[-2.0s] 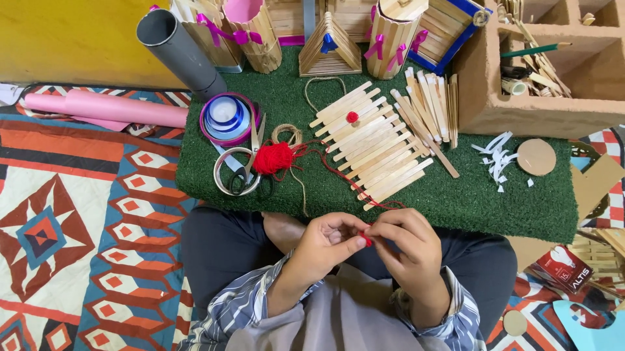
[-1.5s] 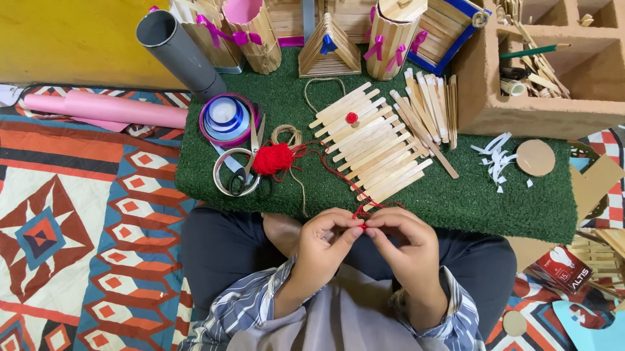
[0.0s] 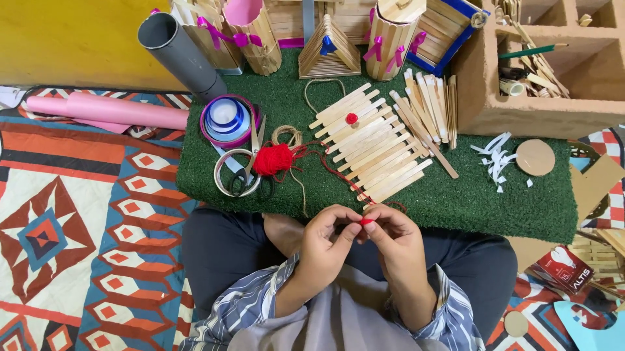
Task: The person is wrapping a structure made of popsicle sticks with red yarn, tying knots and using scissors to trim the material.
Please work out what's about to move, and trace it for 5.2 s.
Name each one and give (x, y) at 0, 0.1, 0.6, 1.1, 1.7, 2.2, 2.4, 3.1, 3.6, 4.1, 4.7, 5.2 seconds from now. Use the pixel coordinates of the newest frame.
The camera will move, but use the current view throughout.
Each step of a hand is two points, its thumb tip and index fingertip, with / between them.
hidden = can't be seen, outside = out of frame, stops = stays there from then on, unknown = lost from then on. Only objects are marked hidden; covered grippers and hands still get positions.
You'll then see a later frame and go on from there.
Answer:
small red yarn knot: (365, 223) (364, 224) (366, 226) (364, 227) (360, 225) (355, 219) (350, 214) (347, 213) (358, 223) (359, 221) (359, 224) (362, 256)
left hand: (360, 228)/(359, 222) (358, 228)/(359, 221) (361, 231)/(358, 233) (358, 228)/(358, 228) (355, 227)/(355, 226) (351, 221)/(350, 219) (347, 218)/(348, 216) (343, 218)/(345, 214) (355, 228)/(353, 224) (355, 227)/(354, 222) (353, 228)/(355, 227) (357, 244)/(353, 243)
right hand: (367, 227)/(367, 221) (366, 228)/(366, 222) (366, 233)/(371, 229) (368, 230)/(366, 224) (371, 229)/(363, 216) (352, 237)/(356, 218) (355, 234)/(353, 230) (358, 237)/(357, 229) (367, 229)/(367, 225) (364, 231)/(364, 227) (361, 231)/(364, 221) (369, 260)/(365, 255)

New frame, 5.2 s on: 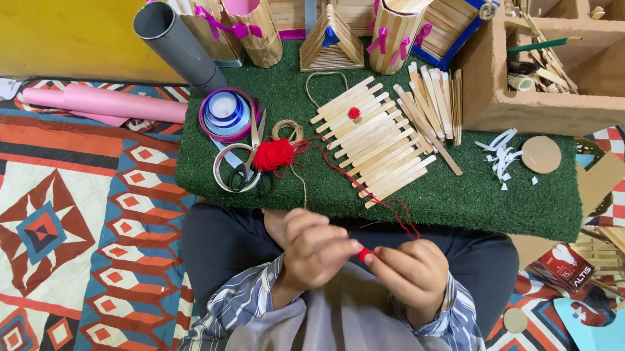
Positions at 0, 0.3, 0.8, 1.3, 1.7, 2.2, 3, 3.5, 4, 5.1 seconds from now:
small red yarn knot: (364, 255) (365, 263) (367, 269) (365, 267) (370, 271) (361, 235) (365, 244) (364, 235) (376, 235) (377, 230)
left hand: (360, 244)/(356, 242) (361, 252)/(360, 259) (362, 261)/(364, 266) (359, 266)/(362, 266) (363, 276)/(366, 268) (356, 236)/(357, 228) (361, 249)/(362, 242) (361, 242)/(358, 230) (369, 243)/(369, 234) (368, 233)/(371, 227)
right hand: (372, 259)/(367, 255) (370, 270)/(366, 268) (373, 275)/(371, 271) (368, 265)/(371, 265) (369, 269)/(373, 268) (368, 246)/(370, 238) (371, 244)/(379, 239) (371, 247)/(371, 238) (380, 241)/(381, 232) (380, 234)/(383, 228)

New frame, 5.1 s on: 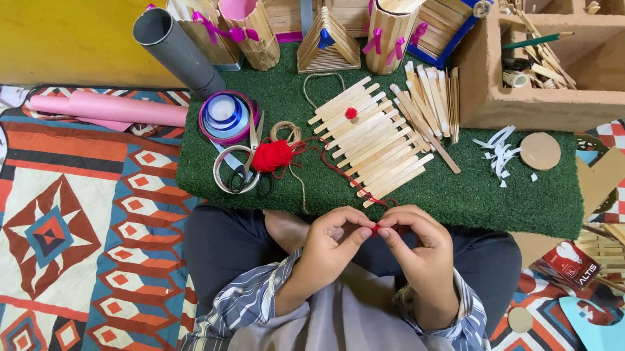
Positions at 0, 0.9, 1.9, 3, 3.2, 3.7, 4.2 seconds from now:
small red yarn knot: (376, 229) (372, 226) (354, 215) (361, 238) (364, 240) (370, 232) (366, 228)
left hand: (367, 232)/(370, 227) (365, 230)/(371, 221) (349, 217)/(352, 211) (356, 242)/(360, 229) (360, 238)/(358, 224) (365, 235)/(365, 227) (360, 233)/(358, 226)
right hand: (380, 234)/(382, 228) (375, 233)/(380, 226) (357, 238)/(359, 222) (373, 245)/(360, 236) (374, 240)/(367, 233) (375, 233)/(370, 228) (375, 229)/(374, 224)

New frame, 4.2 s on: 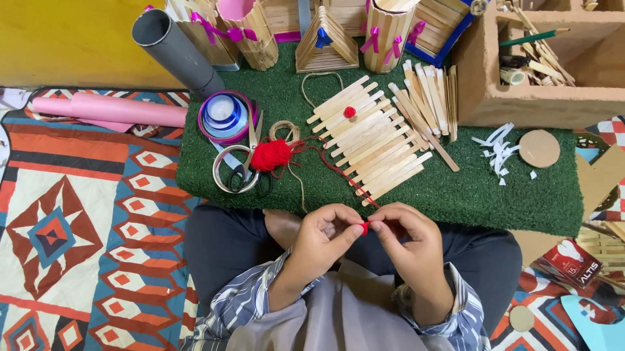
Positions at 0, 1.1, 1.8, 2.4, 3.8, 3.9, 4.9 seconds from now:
small red yarn knot: (364, 227) (365, 221) (394, 132) (375, 128) (343, 226) (332, 239) (298, 247)
left hand: (358, 232)/(357, 226) (365, 220)/(367, 217) (344, 269)/(348, 279) (345, 279)/(354, 288) (324, 295)/(339, 292) (314, 289)/(326, 267) (292, 248)/(289, 245)
right hand: (374, 228)/(372, 223) (364, 227)/(368, 226) (401, 133)/(403, 136) (384, 127)/(385, 129) (351, 229)/(348, 226) (341, 243)/(340, 241) (316, 249)/(314, 243)

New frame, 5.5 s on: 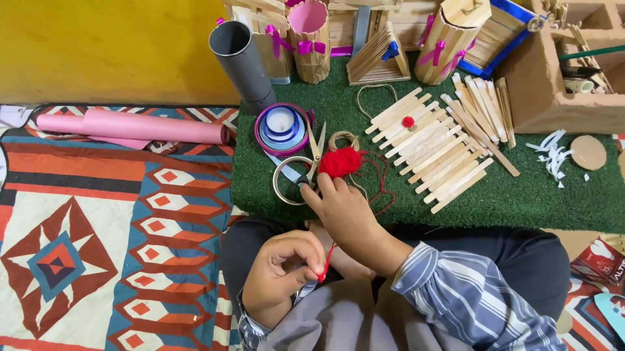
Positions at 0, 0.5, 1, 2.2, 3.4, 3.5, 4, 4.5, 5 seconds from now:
small red yarn knot: (321, 276) (314, 236) (324, 219) (348, 224) (355, 228) (354, 229) (326, 216) (294, 187) (290, 192)
black-handled scissors: (314, 164) (338, 162) (404, 184) (370, 297) (368, 245) (367, 245) (385, 240) (400, 224) (468, 217)
ball of red yarn: (341, 162) (354, 161) (377, 176) (394, 172) stops
left hand: (323, 274)/(316, 274) (310, 234)/(309, 231) (319, 218)/(318, 214) (345, 225)/(345, 220) (353, 229)/(351, 226) (351, 229)/(350, 225) (323, 216)/(322, 211) (294, 188)/(290, 187) (288, 191)/(288, 192)
right hand: (314, 217)/(307, 182) (354, 189)/(332, 161) (411, 227)/(424, 185) (365, 331)/(361, 304) (357, 278)/(363, 265) (356, 277)/(363, 265) (402, 264)/(366, 255) (390, 263)/(379, 231) (511, 245)/(442, 172)

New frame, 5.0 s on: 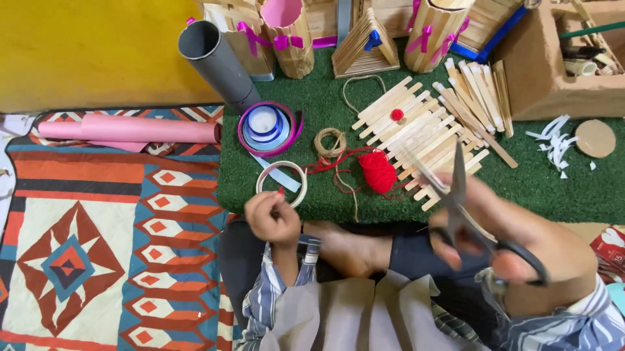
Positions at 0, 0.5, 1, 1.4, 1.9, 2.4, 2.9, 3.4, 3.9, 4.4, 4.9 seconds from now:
small red yarn knot: (280, 193) (234, 198) (330, 235) (367, 248) (374, 239) (366, 222) (364, 210) (328, 206) (327, 210) (335, 213) (342, 215)
black-handled scissors: (457, 216) (464, 212) (437, 224) (414, 234) (405, 236) (432, 219) (361, 191) (420, 147) (387, 211) (332, 218) (374, 188)
white tape roll: (281, 183) (273, 193) (347, 251) (382, 269) (382, 267) (375, 257) (375, 249) (353, 231) (348, 214) (345, 231) (343, 223)
left hand: (278, 192)/(278, 194) (230, 201)/(228, 196) (330, 235)/(326, 231) (366, 246)/(362, 241) (373, 239)/(369, 217) (365, 224)/(364, 218) (365, 219)/(365, 217) (325, 205)/(326, 201) (325, 210)/(325, 210) (343, 225)/(343, 209) (348, 219)/(351, 209)
right hand: (496, 250)/(430, 168) (468, 250)/(450, 219) (474, 241)/(391, 203) (452, 253)/(376, 213) (440, 254)/(368, 215) (437, 245)/(402, 204) (368, 221)/(361, 189) (398, 179)/(418, 142) (366, 218)/(373, 206) (343, 207)/(333, 197) (361, 219)/(371, 179)

